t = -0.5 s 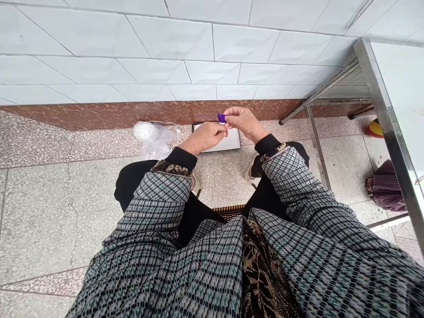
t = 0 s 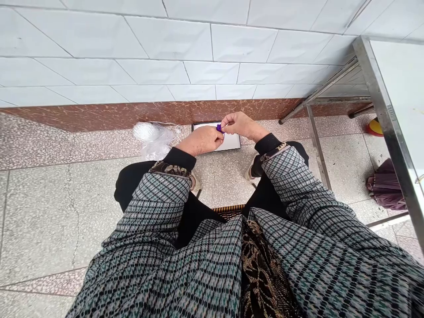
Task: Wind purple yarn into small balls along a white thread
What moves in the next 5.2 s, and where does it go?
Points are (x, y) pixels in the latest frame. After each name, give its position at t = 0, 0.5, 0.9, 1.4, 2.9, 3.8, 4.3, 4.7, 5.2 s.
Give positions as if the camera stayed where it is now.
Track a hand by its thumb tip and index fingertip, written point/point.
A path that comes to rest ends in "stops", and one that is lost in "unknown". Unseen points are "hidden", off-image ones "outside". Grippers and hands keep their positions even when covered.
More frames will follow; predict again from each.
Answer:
small purple yarn ball: (219, 128) (225, 121) (219, 128) (222, 131) (225, 118) (225, 116) (225, 114) (225, 130) (226, 113)
left hand: (220, 141)/(220, 147) (224, 138)/(224, 143) (215, 124)/(217, 129) (218, 127)/(219, 133) (223, 134)/(223, 139) (223, 134)/(224, 139) (221, 130)/(222, 135) (218, 126)/(221, 131) (223, 135)/(224, 140)
right hand: (222, 131)/(222, 128) (224, 126)/(224, 123) (218, 132)/(219, 127) (221, 135)/(221, 130) (223, 122)/(227, 118) (224, 134)/(223, 130) (219, 117)/(226, 114) (227, 132)/(225, 128) (221, 116)/(228, 112)

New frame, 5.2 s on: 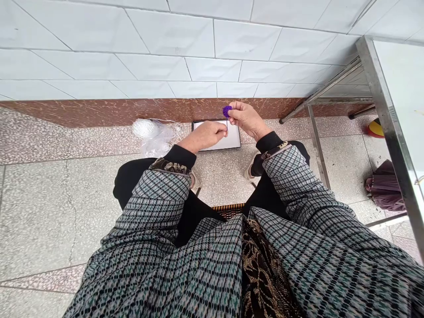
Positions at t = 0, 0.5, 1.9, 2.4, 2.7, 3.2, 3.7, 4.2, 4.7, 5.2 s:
small purple yarn ball: (227, 111) (221, 130) (225, 123) (223, 120) (219, 127) (221, 133) (220, 116) (225, 141) (226, 140) (223, 135)
left hand: (224, 133)/(225, 139) (212, 120)/(215, 126) (220, 129)/(221, 134) (221, 134)/(223, 139) (212, 123)/(214, 128) (216, 126)/(218, 131) (222, 137)/(222, 142) (217, 135)/(218, 139) (220, 145)/(220, 147) (224, 153)/(223, 156)
right hand: (222, 115)/(229, 110) (220, 135)/(219, 127) (223, 131)/(222, 125) (221, 126)/(224, 120) (217, 131)/(220, 124) (220, 137)/(221, 130) (217, 120)/(222, 116) (224, 146)/(225, 140) (225, 143)/(228, 140) (222, 138)/(227, 136)

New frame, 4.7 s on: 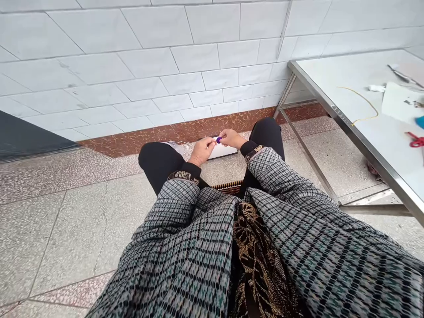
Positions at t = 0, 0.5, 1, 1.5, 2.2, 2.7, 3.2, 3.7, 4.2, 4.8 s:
small purple yarn ball: (219, 140) (217, 138) (218, 144) (221, 147) (221, 140) (218, 153) (223, 150) (221, 142) (219, 148) (219, 149)
left hand: (214, 143)/(215, 146) (219, 152)/(220, 155) (217, 149)/(218, 153) (217, 149)/(219, 152) (223, 156)/(224, 160) (215, 147)/(216, 149) (221, 152)/(222, 155) (223, 156)/(223, 160) (219, 151)/(219, 155) (217, 150)/(218, 153)
right hand: (219, 143)/(220, 139) (217, 141)/(219, 137) (216, 148)/(219, 143) (221, 151)/(222, 146) (219, 141)/(222, 140) (219, 156)/(219, 151) (223, 154)/(223, 150) (220, 146)/(223, 144) (217, 151)/(219, 147) (216, 154)/(220, 149)

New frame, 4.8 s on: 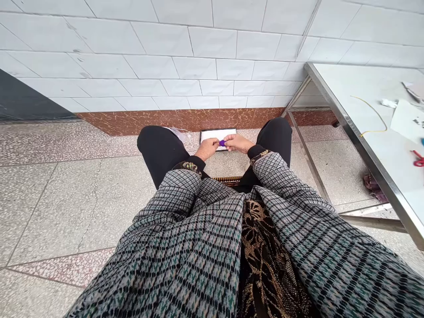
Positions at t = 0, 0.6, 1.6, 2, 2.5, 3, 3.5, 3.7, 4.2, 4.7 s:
small purple yarn ball: (222, 143) (227, 147) (225, 136) (222, 120) (223, 116) (220, 130) (222, 116) (219, 127) (224, 121) (218, 135)
left hand: (219, 144)/(220, 147) (224, 150)/(225, 153) (222, 138)/(222, 142) (224, 133)/(224, 138) (228, 124)/(226, 130) (215, 122)/(215, 128) (225, 136)/(223, 143) (215, 124)/(216, 130) (228, 142)/(226, 147) (213, 132)/(214, 136)
right hand: (219, 147)/(224, 143) (225, 152)/(226, 147) (222, 137)/(226, 134) (221, 126)/(223, 121) (221, 117)/(226, 113) (220, 134)/(222, 128) (219, 117)/(223, 111) (218, 131)/(217, 125) (222, 125)/(224, 119) (217, 136)/(218, 133)

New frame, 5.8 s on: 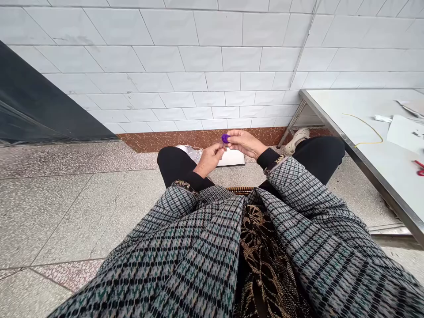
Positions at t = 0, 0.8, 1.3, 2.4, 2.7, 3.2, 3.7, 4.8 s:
small purple yarn ball: (225, 139) (227, 141) (222, 156) (224, 144) (225, 154) (225, 147) (228, 144) (224, 149)
left hand: (224, 150)/(226, 152) (230, 159)/(229, 164) (220, 149)/(220, 152) (225, 153)/(225, 157) (222, 149)/(222, 154) (224, 154)/(224, 157) (228, 159)/(228, 164) (221, 152)/(222, 156)
right hand: (224, 141)/(227, 137) (226, 144)/(227, 138) (224, 160)/(222, 156) (223, 147)/(226, 143) (225, 157)/(226, 152) (224, 148)/(224, 144) (227, 148)/(228, 144) (222, 151)/(225, 147)

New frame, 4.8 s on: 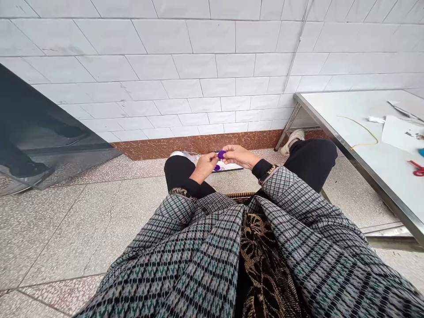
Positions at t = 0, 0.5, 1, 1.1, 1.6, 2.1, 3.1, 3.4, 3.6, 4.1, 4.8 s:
left hand: (219, 158)/(220, 161) (217, 155)/(217, 158) (225, 161)/(224, 166) (221, 157)/(221, 162) (225, 164)/(225, 168) (219, 157)/(220, 160) (223, 161)/(220, 166) (216, 155)/(216, 159) (222, 162)/(222, 166) (223, 163)/(224, 167) (227, 166)/(225, 171)

